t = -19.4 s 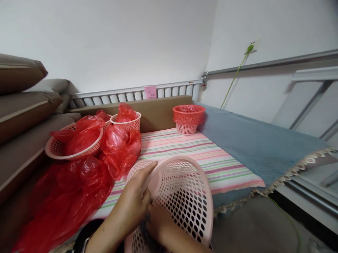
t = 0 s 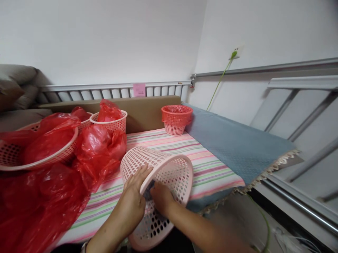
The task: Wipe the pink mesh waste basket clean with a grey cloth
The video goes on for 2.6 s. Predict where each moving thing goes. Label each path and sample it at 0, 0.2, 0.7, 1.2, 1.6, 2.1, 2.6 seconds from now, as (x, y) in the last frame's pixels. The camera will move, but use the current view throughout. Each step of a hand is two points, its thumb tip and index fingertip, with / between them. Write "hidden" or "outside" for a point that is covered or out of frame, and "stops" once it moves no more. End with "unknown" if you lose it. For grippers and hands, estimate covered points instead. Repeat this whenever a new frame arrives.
pink mesh waste basket: (157, 191) (157, 191) (157, 187) (155, 193) (151, 195) (141, 202) (134, 201)
grey cloth: (149, 193) (157, 188) (142, 227) (154, 185) (130, 226) (134, 221) hidden
left hand: (136, 200)/(152, 170) (135, 200)/(152, 169) (135, 201)/(149, 173) (128, 211)/(133, 184) (123, 217)/(125, 198) (110, 213)/(120, 186) (101, 210)/(107, 191)
right hand: (156, 194)/(154, 193) (158, 192)/(157, 182) (138, 222)/(134, 205) (163, 196)/(159, 191) (125, 207)/(122, 196) (143, 225)/(135, 214) unknown

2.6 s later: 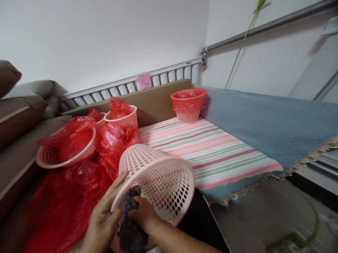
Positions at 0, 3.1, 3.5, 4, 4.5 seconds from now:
pink mesh waste basket: (153, 190) (151, 181) (154, 179) (149, 182) (153, 171)
grey cloth: hidden (156, 191) (154, 184) (142, 196) (156, 161)
left hand: (123, 198)/(126, 182) (137, 212)/(133, 196) (138, 202)/(133, 185) (133, 206)/(124, 193) (143, 195)/(130, 182)

